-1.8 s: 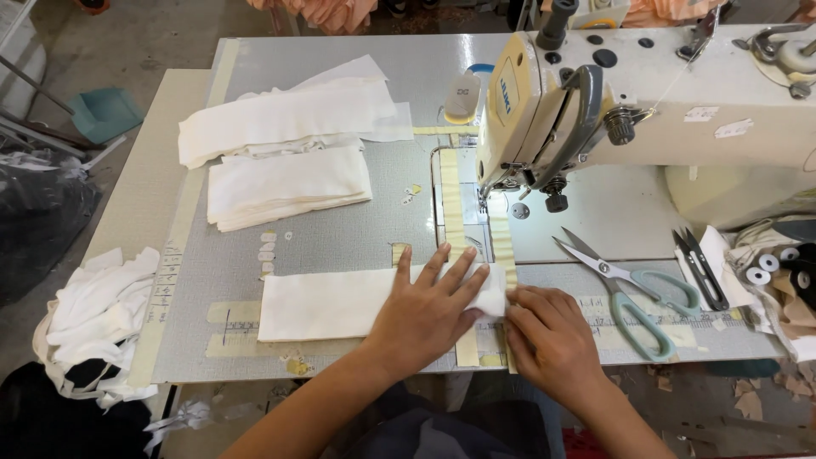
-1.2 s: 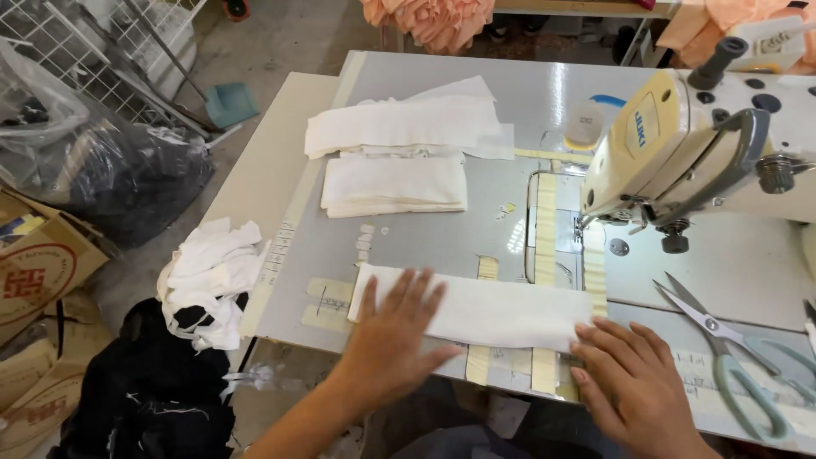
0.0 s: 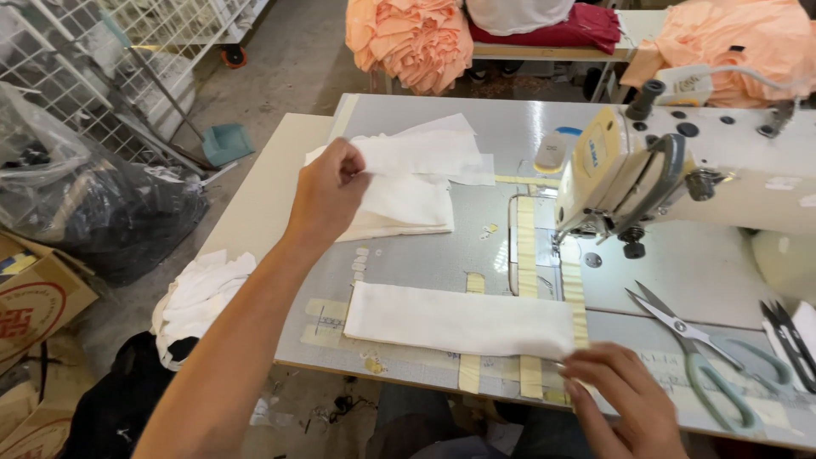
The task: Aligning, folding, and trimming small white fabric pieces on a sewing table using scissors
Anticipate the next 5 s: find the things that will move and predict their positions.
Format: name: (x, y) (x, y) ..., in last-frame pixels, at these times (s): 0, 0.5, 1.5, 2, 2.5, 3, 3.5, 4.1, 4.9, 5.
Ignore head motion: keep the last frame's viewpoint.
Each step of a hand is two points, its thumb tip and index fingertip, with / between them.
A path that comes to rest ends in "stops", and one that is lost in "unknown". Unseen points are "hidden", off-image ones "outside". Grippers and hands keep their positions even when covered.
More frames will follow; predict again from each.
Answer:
green-handled scissors: (689, 339) (689, 339) (689, 339) (689, 339) (689, 339) (714, 380) (552, 455) (523, 414) (519, 417) (517, 418)
short white fabric strip: (398, 200) (493, 276) (435, 313) (437, 310) (426, 310) stops
left hand: (364, 179)/(359, 178) (469, 201)/(488, 181) (358, 305)/(358, 284) (356, 302)/(353, 284) (471, 329)/(472, 299) (506, 314)/(511, 295) (505, 328)/(515, 308) (499, 325)/(514, 306) stops
right hand: (569, 378)/(563, 369) (512, 337)/(504, 311) (504, 313)/(509, 326) (529, 304)/(529, 308) (726, 372)/(734, 338) (718, 413)/(722, 405) (536, 458)/outside (503, 419)/(508, 456) (500, 430)/outside (501, 429)/outside

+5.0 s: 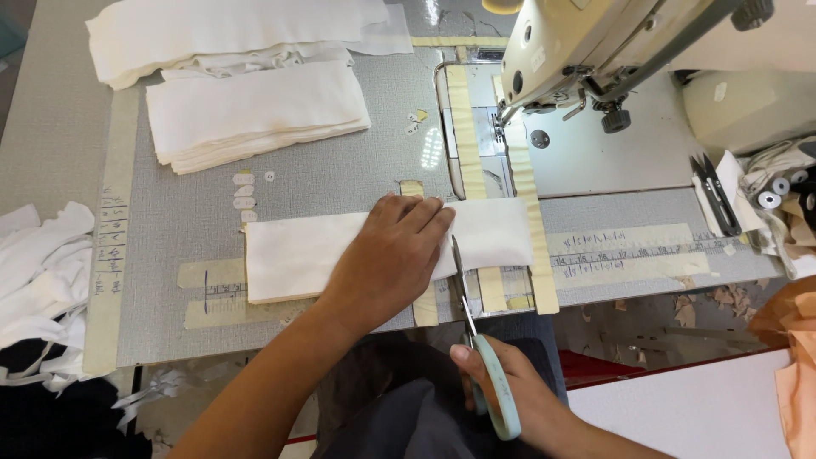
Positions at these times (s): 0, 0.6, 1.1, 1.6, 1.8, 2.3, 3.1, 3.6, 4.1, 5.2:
green-handled scissors: (473, 337) (475, 325) (482, 324) (487, 331) (495, 339) (506, 370) (513, 394) (512, 367) (549, 337) (632, 221)
long white fabric strip bundle: (465, 236) (465, 236) (465, 236) (413, 256) (405, 282) (423, 329) (413, 365) (400, 349) (416, 298) (427, 254)
short white fabric strip: (334, 252) (334, 252) (334, 252) (381, 278) (388, 299) (412, 342) (412, 370) (401, 352) (416, 299) (425, 250)
white fabric offcut: hidden hidden hidden hidden hidden hidden (550, 330) (569, 307) (609, 239) outside
left hand: (441, 234)/(450, 211) (441, 232)/(450, 196) (440, 218)/(451, 189) (446, 230)/(463, 195) (455, 254)/(492, 216) (476, 307)/(521, 271) (500, 364)/(531, 296) (512, 347)/(554, 278) (536, 295)/(592, 208) outside
right hand: (453, 345)/(471, 378) (451, 329)/(460, 367) (458, 329)/(473, 366) (461, 347)/(482, 362) (470, 359)/(491, 368) (477, 389)/(502, 390) (485, 429)/(470, 315) (485, 389)/(501, 387) (517, 363)/(550, 365) unknown

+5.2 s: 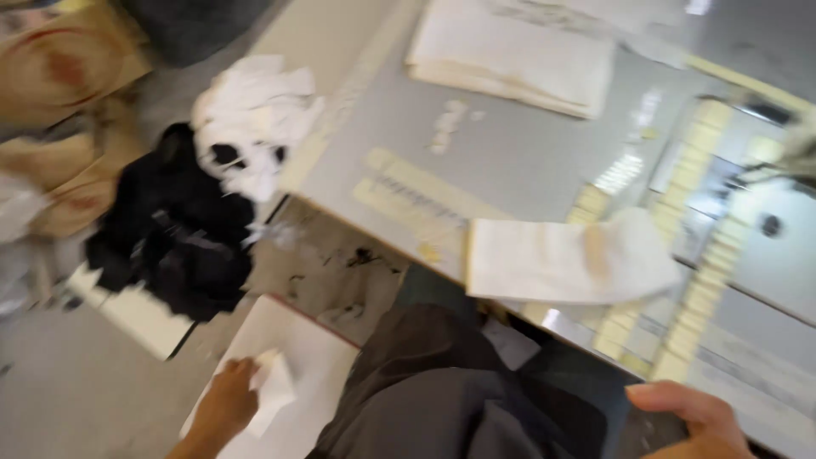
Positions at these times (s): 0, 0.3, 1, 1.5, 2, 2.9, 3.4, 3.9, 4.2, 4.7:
long white fabric strip bundle: (571, 261) (571, 261) (554, 123) (505, 61) hidden hidden hidden hidden hidden hidden
short white fabric strip: (571, 258) (571, 258) (556, 113) (523, 31) stops
second long white fabric strip bundle: outside outside outside outside outside outside outside (653, 80) (605, 275) (639, 292)
left hand: (249, 389)/(257, 361) (343, 289)/(351, 271) (472, 84)/(472, 28) outside outside outside unknown

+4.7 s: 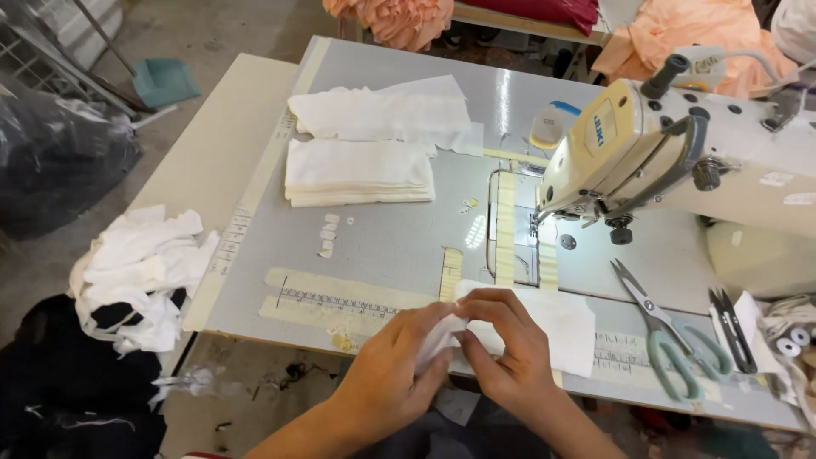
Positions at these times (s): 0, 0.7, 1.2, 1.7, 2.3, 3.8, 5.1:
second long white fabric strip bundle: (510, 321) (507, 316) (509, 316) (517, 316) (549, 333) (659, 368) (676, 373)
left hand: (446, 350)/(447, 306) (459, 352)/(466, 327) (445, 349)/(457, 319) (456, 353)/(462, 327) (469, 356)/(474, 337) (650, 363)/(712, 328) (699, 405)/(701, 340)
right hand: (464, 328)/(459, 310) (487, 366)/(485, 353) (496, 364)/(489, 346) (489, 355)/(480, 342) (496, 357)/(491, 351) (707, 358)/(710, 336) (723, 354)/(723, 338)

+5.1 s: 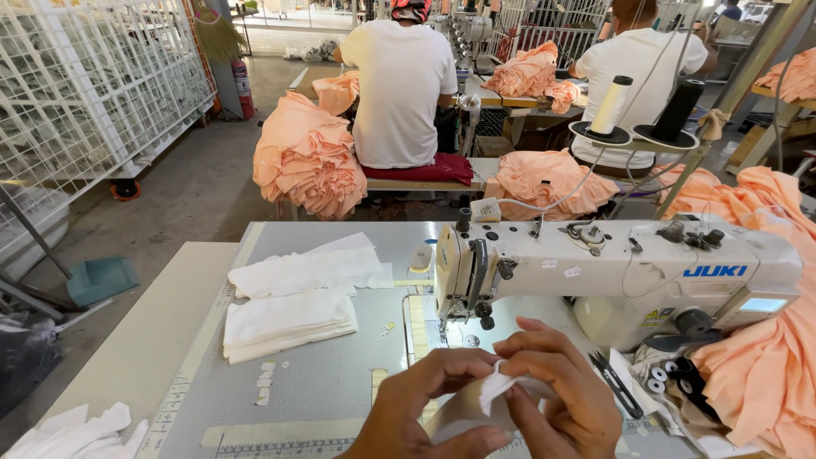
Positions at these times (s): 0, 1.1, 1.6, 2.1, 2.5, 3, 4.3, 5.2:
second long white fabric strip bundle: (485, 402) (463, 362) (374, 320) (374, 449) (382, 444) (380, 449) (393, 448) (393, 448)
left hand: (490, 416)/(488, 373) (496, 283)/(493, 283) (332, 238)/(333, 231) (280, 446)/(272, 443) (282, 435)/(285, 438) (283, 444)/(283, 448) unknown
right hand: (506, 379)/(501, 368) (465, 388)/(475, 342) (471, 424)/(468, 409) (466, 420)/(462, 403) (473, 425)/(467, 395) (480, 451)/(476, 429) outside/(434, 404) outside/(431, 414)

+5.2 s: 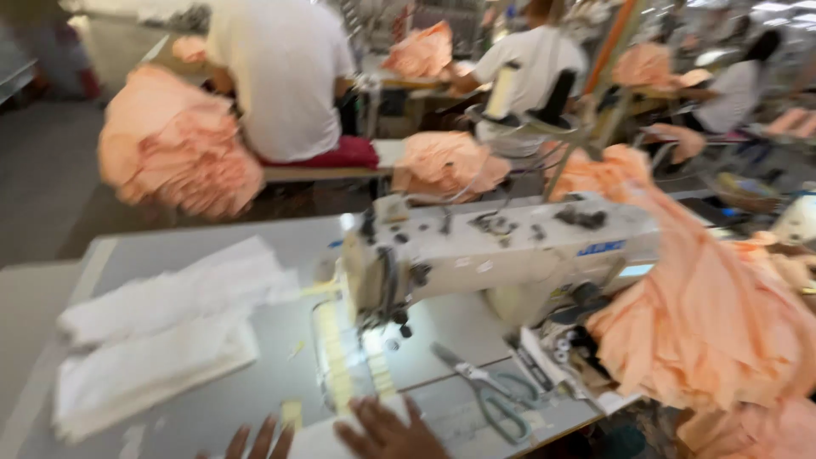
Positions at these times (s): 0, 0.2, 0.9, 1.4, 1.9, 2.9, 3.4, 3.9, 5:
short white fabric strip: (153, 363) (153, 363) (153, 343) (152, 310) (369, 410) outside outside outside outside
right hand: outside/(343, 423) outside/(372, 407) (411, 419)/(407, 398) (413, 434)/(411, 412) (386, 446)/(399, 365) (340, 430)/(363, 442) (340, 436)/(361, 445) (341, 435)/(361, 445) (495, 411)/(496, 389)

